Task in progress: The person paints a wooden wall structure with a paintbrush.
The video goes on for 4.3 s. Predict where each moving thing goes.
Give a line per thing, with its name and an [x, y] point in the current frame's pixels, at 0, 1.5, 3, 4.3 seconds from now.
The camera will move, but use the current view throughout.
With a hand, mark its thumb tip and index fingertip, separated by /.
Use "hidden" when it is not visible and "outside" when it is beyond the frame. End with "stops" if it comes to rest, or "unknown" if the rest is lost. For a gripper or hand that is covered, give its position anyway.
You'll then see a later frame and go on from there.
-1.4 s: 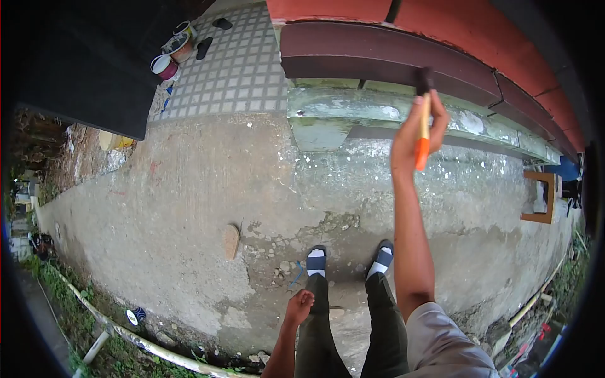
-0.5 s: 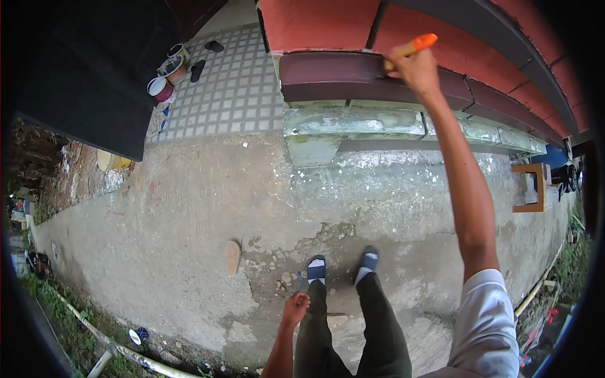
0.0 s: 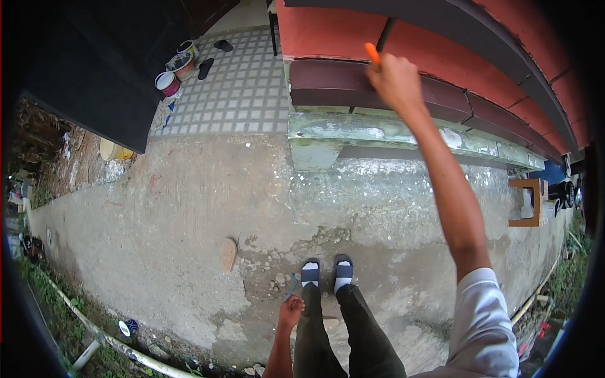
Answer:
orange-tipped wooden paintbrush: [374, 57] [377, 141] [410, 147] [392, 138]
left hand: [300, 300]/[302, 301] [309, 297]/[309, 297] [340, 283]/[339, 284] [306, 294]/[307, 295]
right hand: [372, 69]/[379, 73] [371, 122]/[372, 116] [406, 136]/[416, 126] [385, 124]/[394, 114]

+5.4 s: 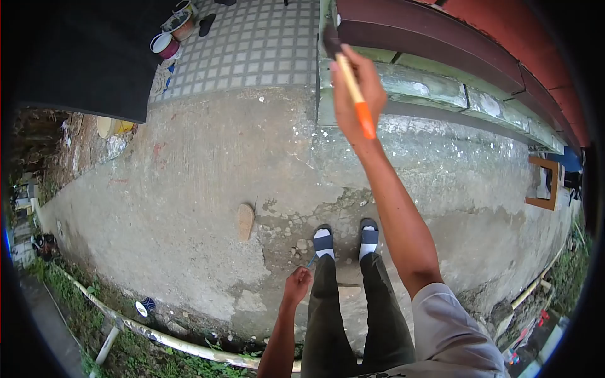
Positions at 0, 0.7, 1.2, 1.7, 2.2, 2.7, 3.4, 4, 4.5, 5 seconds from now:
orange-tipped wooden paintbrush: [351, 82] [358, 79] [374, 89] [338, 84] [396, 99] [349, 85] [358, 92] [378, 94] [399, 93] [359, 97]
left hand: [309, 273]/[310, 275] [325, 268]/[326, 269] [331, 267]/[332, 268] [330, 270]/[330, 271] [329, 273]/[330, 273] [328, 274]/[329, 275] [330, 274]/[331, 275] [334, 272]/[334, 271] stops
right hand: [336, 68]/[346, 52] [349, 60]/[359, 48] [362, 62]/[379, 50] [333, 72]/[337, 59] [390, 78]/[402, 73] [341, 69]/[354, 59] [354, 77]/[365, 64] [370, 80]/[378, 65] [393, 75]/[406, 66] [347, 81]/[360, 65]

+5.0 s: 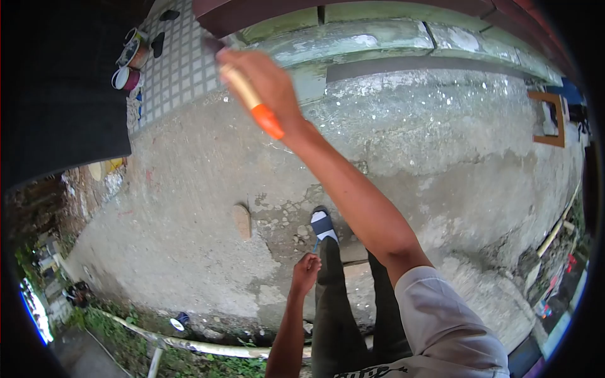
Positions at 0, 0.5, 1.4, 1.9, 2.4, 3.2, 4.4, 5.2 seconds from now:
orange-tipped wooden paintbrush: [244, 90] [414, 45] [498, 56] [464, 115] [538, 301] hidden hidden hidden
left hand: [317, 260]/[319, 261] [333, 255]/[335, 255] [381, 236]/[380, 237] [363, 251]/[362, 252] [305, 273]/[298, 277] [369, 276]/[361, 283] [489, 254]/[480, 261] [578, 167]/[579, 166]
right hand: [225, 79]/[226, 56] [405, 21]/[417, 13] [495, 39]/[499, 38] [457, 104]/[460, 87] [541, 298]/[544, 280] unknown

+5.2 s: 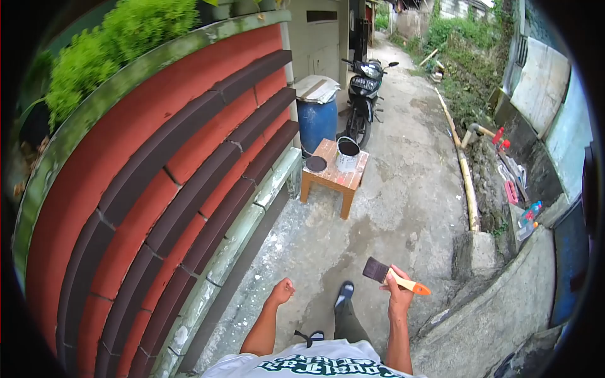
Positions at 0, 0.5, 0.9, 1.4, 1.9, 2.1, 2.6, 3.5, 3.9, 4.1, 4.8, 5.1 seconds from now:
orange-tipped wooden paintbrush: [397, 280] [394, 163] [389, 132] [378, 105] [363, 123] [359, 125] [350, 149] [353, 139] [353, 108] [342, 95] [258, 85] [268, 77]
left hand: [293, 290]/[291, 289] [290, 294]/[287, 293] [314, 242]/[312, 241] [323, 168]/[322, 173] [332, 181]/[333, 182] [347, 188]/[346, 188] [362, 196]/[362, 197] [367, 204]/[367, 204] [352, 201]/[351, 200] [343, 209]/[341, 210] [307, 245]/[306, 246] [307, 252]/[305, 253]
right hand: [390, 275]/[393, 266] [387, 161]/[387, 156] [389, 127]/[383, 129] [378, 100]/[374, 103] [361, 120]/[360, 124] [357, 123]/[355, 125] [346, 149]/[346, 150] [352, 138]/[351, 139] [355, 105]/[352, 106] [343, 92]/[339, 94] [254, 87]/[250, 81] [263, 76]/[261, 71]

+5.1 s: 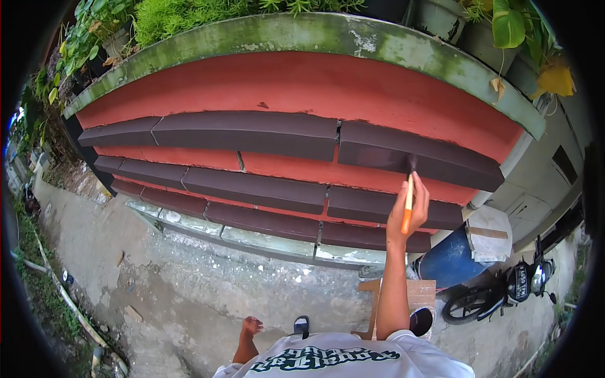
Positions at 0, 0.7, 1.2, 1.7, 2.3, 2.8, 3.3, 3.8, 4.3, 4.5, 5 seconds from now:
orange-tipped wooden paintbrush: [409, 194] [380, 197] [401, 192] [407, 192] [365, 196] [359, 190] [355, 186] [384, 198] [410, 199] [431, 197] [458, 208]
left hand: [257, 319]/[257, 317] [258, 313]/[258, 310] [257, 315]/[258, 314] [258, 320]/[259, 320] [257, 318]/[258, 318] [261, 320]/[261, 319] [273, 318]/[273, 317] [273, 317]/[273, 316] [270, 322]/[272, 323] [267, 320]/[268, 320] [273, 313]/[272, 311]
right hand: [406, 185]/[413, 173] [379, 188]/[387, 178] [398, 182]/[405, 172] [408, 181]/[411, 170] [362, 192]/[360, 184] [364, 185]/[361, 179] [351, 185]/[347, 176] [379, 193]/[375, 186] [407, 195]/[406, 186] [427, 191]/[427, 181] [457, 202]/[457, 193]

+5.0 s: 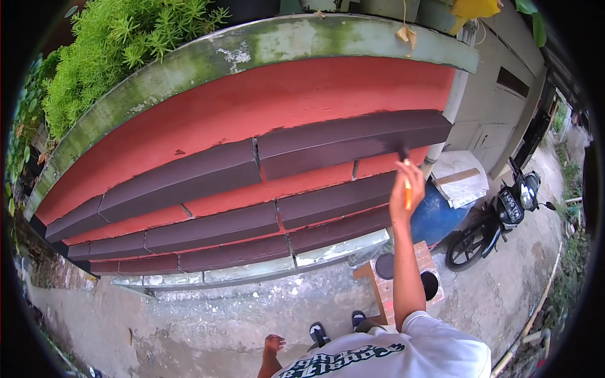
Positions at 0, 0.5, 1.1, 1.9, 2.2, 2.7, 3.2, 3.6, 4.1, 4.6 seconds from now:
orange-tipped wooden paintbrush: [407, 178] [385, 181] [409, 173] [461, 159] [453, 154] [470, 150] [468, 156] [442, 165] [436, 171] [429, 166]
left hand: [279, 335]/[278, 335] [295, 332]/[295, 331] [312, 328]/[312, 327] [318, 327]/[318, 326] [318, 326]/[319, 325] [321, 324]/[321, 323] [323, 328]/[323, 327] [327, 331]/[328, 329] [322, 336]/[324, 335] [308, 334]/[309, 333]
right hand: [404, 172]/[401, 162] [378, 176]/[373, 168] [405, 167]/[403, 159] [455, 152]/[454, 144] [450, 150]/[451, 141] [466, 147]/[465, 138] [464, 147]/[462, 141] [439, 162]/[438, 155] [430, 167]/[430, 158] [425, 162]/[423, 156]

